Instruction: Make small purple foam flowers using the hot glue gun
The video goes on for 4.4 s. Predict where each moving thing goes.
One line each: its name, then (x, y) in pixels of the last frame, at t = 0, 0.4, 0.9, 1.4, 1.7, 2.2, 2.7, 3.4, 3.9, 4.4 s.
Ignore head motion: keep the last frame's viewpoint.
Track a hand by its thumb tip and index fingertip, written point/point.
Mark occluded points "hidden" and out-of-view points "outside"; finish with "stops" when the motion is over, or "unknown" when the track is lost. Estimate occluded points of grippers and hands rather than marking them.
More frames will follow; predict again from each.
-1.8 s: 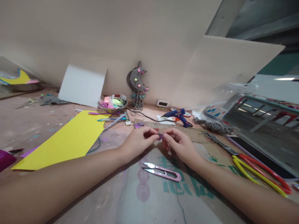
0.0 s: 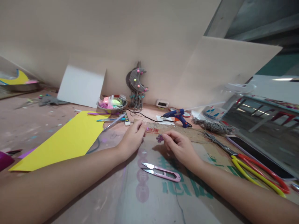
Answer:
pink thread snips: (162, 172) (162, 172) (160, 171) (154, 173) (179, 137) (172, 135) (168, 138) (168, 139) (171, 137) (169, 136)
left hand: (147, 123)/(146, 132) (159, 137)/(158, 138) (155, 138)/(157, 137) (158, 141)/(159, 142) (157, 137)/(159, 138) (154, 136)/(155, 135) stops
right hand: (163, 135)/(162, 141) (164, 134)/(162, 143) (164, 179)/(160, 164) (169, 173)/(153, 166) (181, 139)/(173, 128) (174, 138)/(168, 133) (171, 140)/(166, 134) (172, 142)/(166, 136) (172, 139)/(165, 135) (170, 139)/(166, 133)

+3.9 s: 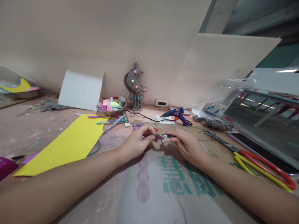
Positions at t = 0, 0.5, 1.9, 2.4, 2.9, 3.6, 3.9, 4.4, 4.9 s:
pink thread snips: (170, 136) (168, 135) (160, 163) stops
left hand: (157, 136)/(155, 137) (155, 136)/(154, 137) (153, 131)/(152, 133) (158, 139)/(157, 140) (158, 139)/(157, 140) (159, 139)/(160, 141) (160, 142)/(161, 140) (159, 140)/(159, 144) (160, 142)/(160, 140)
right hand: (172, 138)/(165, 134) (170, 139)/(165, 132) (161, 156)/(160, 145) (163, 140)/(162, 143) (162, 141)/(162, 145) (163, 140)/(162, 145) (163, 141)/(161, 144) (162, 143)/(160, 146) (163, 141)/(162, 143)

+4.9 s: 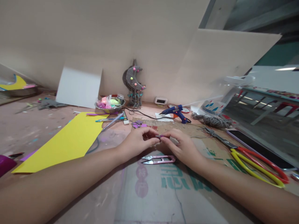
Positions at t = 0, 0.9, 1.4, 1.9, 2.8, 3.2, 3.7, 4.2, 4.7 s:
pink thread snips: (159, 159) (172, 129) (164, 135) stops
left hand: (159, 139)/(158, 137) (154, 136)/(157, 136) stops
right hand: (162, 138)/(160, 140) (174, 131)/(166, 126) (167, 137)/(159, 132) stops

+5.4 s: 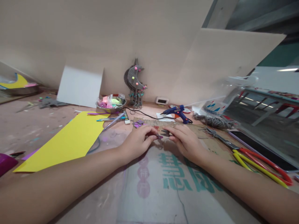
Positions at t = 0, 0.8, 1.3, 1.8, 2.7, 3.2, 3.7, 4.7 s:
small purple foam flower on grey yarn: (159, 137) (160, 133) (162, 136) (161, 140) (157, 130) (157, 131) (157, 132) (155, 129)
pink thread snips: (167, 133) (163, 166) stops
blue hot glue gun: (177, 111) (177, 111) (177, 111) (177, 111) (177, 111) (177, 111) (176, 110) (185, 133)
left hand: (155, 136)/(158, 137) (157, 135)/(158, 135) (159, 137)/(159, 139) (160, 138)/(161, 140) (156, 132)/(155, 133) (156, 134)/(155, 135) (156, 134)/(156, 135) (155, 132)/(153, 134)
right hand: (170, 136)/(163, 129) (163, 136)/(161, 129) (161, 137)/(159, 140) (165, 136)/(162, 138) (162, 138)/(158, 128) (187, 114)/(189, 122) (176, 116)/(177, 113) (178, 138)/(178, 138)

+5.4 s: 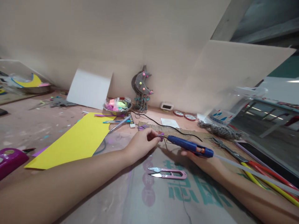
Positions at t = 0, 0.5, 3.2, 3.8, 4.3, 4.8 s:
blue hot glue gun: (191, 144) (189, 145) (192, 144) (193, 144) (206, 119) (181, 114)

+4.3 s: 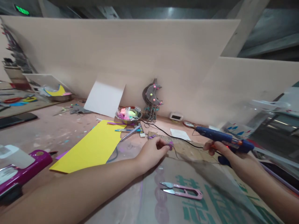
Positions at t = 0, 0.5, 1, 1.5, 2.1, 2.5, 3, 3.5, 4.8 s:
small purple foam flower on grey yarn: (171, 144) (172, 146) (172, 147) (172, 145) (175, 149) (175, 149) (175, 152) stops
blue hot glue gun: (223, 138) (193, 127) stops
left hand: (169, 147)/(167, 147) (170, 148)/(168, 149) (170, 148)/(169, 148) (170, 147)/(169, 147) (173, 149)/(170, 150) (174, 149)/(173, 149) (173, 149)/(174, 154) (175, 150)/(174, 156) (175, 154)/(178, 158)
right hand: (214, 141)/(209, 148) (190, 130)/(194, 134) (199, 140)/(198, 135) (176, 155)/(175, 142) (179, 148)/(176, 148) (175, 152)/(175, 155) (182, 149)/(179, 152) (182, 149)/(181, 150) (179, 151)/(178, 152)

